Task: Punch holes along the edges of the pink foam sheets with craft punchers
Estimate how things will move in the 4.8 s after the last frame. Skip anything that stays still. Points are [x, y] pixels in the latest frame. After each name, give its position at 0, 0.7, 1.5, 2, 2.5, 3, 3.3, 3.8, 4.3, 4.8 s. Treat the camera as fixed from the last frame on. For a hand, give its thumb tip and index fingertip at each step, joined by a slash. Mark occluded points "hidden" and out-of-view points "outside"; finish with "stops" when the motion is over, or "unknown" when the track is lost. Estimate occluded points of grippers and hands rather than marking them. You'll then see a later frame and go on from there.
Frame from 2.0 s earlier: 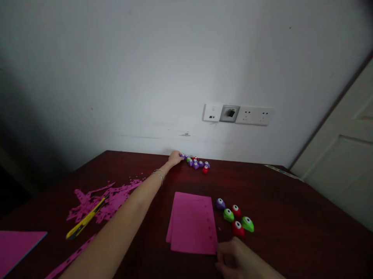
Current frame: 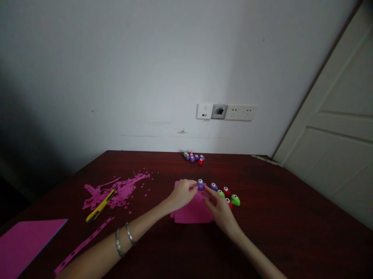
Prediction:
purple craft punch: [200, 185] [210, 185] [215, 205] [215, 209] [215, 210] [214, 208] stops
pink sheet with punched holes: [192, 209] [192, 209] [191, 199] stops
left hand: [198, 188]/[205, 188] [205, 211]/[211, 186] [199, 229]/[203, 208] [195, 227]/[200, 207] [197, 230]/[202, 212] [195, 217]/[202, 218] [196, 218]/[200, 217] stops
right hand: [202, 198]/[201, 185] [208, 192]/[209, 185] [214, 209]/[213, 205] [214, 213]/[212, 210] [215, 213]/[214, 212] [214, 212]/[212, 209] stops

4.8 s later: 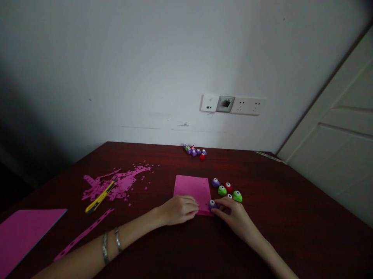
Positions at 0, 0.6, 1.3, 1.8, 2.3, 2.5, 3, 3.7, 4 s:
left hand: [197, 213]/[200, 213] [192, 213]/[198, 193] unknown
right hand: [213, 209]/[211, 205] [213, 211]/[210, 205] [214, 211]/[210, 206] [213, 211]/[209, 207] [211, 211]/[209, 207] [211, 212]/[209, 207] [211, 212]/[208, 207] [212, 209]/[212, 204] [210, 199]/[220, 209]

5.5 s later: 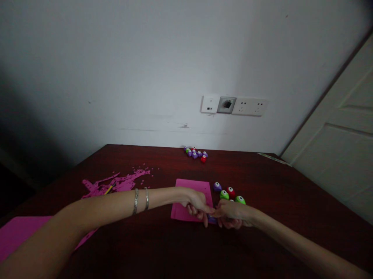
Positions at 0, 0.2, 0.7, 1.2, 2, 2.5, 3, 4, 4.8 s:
purple craft punch: [212, 219] [212, 219] [212, 218] [213, 216] [229, 217] [234, 218] stops
left hand: [220, 216]/[204, 227] [220, 213]/[203, 227] [204, 197]/[198, 196] [195, 215]/[197, 200] [195, 216]/[196, 201] [195, 216]/[196, 200] [195, 217]/[196, 201] [181, 151]/[181, 151] [185, 150]/[185, 152]
right hand: [208, 214]/[220, 226] [208, 215]/[221, 226] [209, 211]/[223, 225] [215, 225]/[210, 212] [234, 225]/[229, 219] [237, 226]/[234, 219] [252, 196]/[256, 206] [248, 197]/[251, 205] [248, 197]/[252, 206]

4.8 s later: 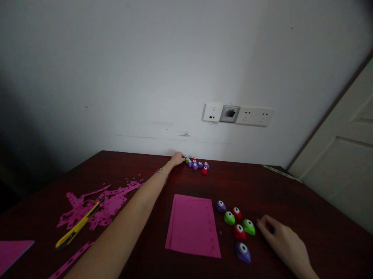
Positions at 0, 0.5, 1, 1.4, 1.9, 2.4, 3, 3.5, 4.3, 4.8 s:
purple craft punch: [184, 157] [184, 156] [188, 173] [195, 238] [202, 271] [218, 246] [213, 262] [212, 261] [218, 246] [225, 243]
pink sheet with punched holes: [195, 225] [195, 225] [195, 225] [195, 225] [195, 225] [195, 225] [195, 225] [193, 223] [191, 216] [188, 208]
left hand: [185, 160]/[184, 162] [186, 157]/[182, 160] [184, 172]/[184, 168] [188, 213]/[191, 204] [192, 235]/[197, 227] [191, 223]/[194, 210] [182, 220]/[183, 202] [182, 217]/[181, 201] [179, 197]/[179, 197] [174, 192]/[175, 191]
right hand: [258, 221]/[263, 233] [258, 221]/[263, 232] [258, 221]/[263, 231] [259, 214]/[257, 218] [205, 239]/[203, 224] [215, 231]/[222, 235] [213, 258]/[214, 257] [213, 257]/[214, 258] [217, 246]/[217, 239] [223, 240]/[225, 237]

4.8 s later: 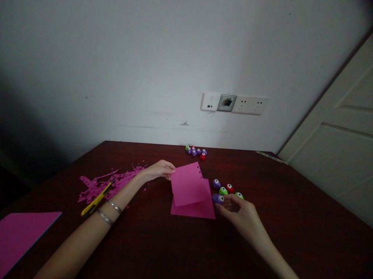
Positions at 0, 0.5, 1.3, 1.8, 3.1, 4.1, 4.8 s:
purple craft punch: [218, 199] [218, 202] [218, 203] [217, 203] [210, 211] stops
pink sheet with punched holes: [188, 184] [189, 185] [189, 187] [189, 187] [194, 196] stops
left hand: [176, 172]/[177, 172] [177, 173]/[178, 173] [177, 173]/[179, 173] [178, 173]/[179, 173] [186, 176]/[187, 173] [194, 210]/[199, 185] unknown
right hand: [217, 204]/[219, 203] [217, 205]/[221, 208] [217, 206]/[220, 209] [217, 207]/[221, 211] [210, 214]/[215, 219] [213, 220]/[216, 223] [213, 220]/[214, 223]

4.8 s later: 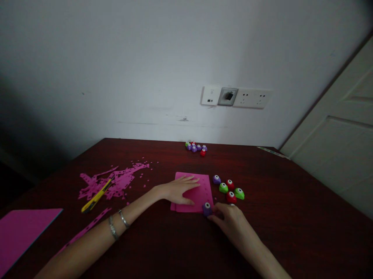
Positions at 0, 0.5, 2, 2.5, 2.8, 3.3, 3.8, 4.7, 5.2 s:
right hand: [212, 216]/[213, 219] [211, 218]/[212, 219] [205, 200]/[217, 218] [203, 201]/[214, 217] [202, 202]/[213, 216] [203, 205]/[214, 216] [201, 206]/[212, 217] [204, 204]/[212, 210] [203, 212]/[208, 216]

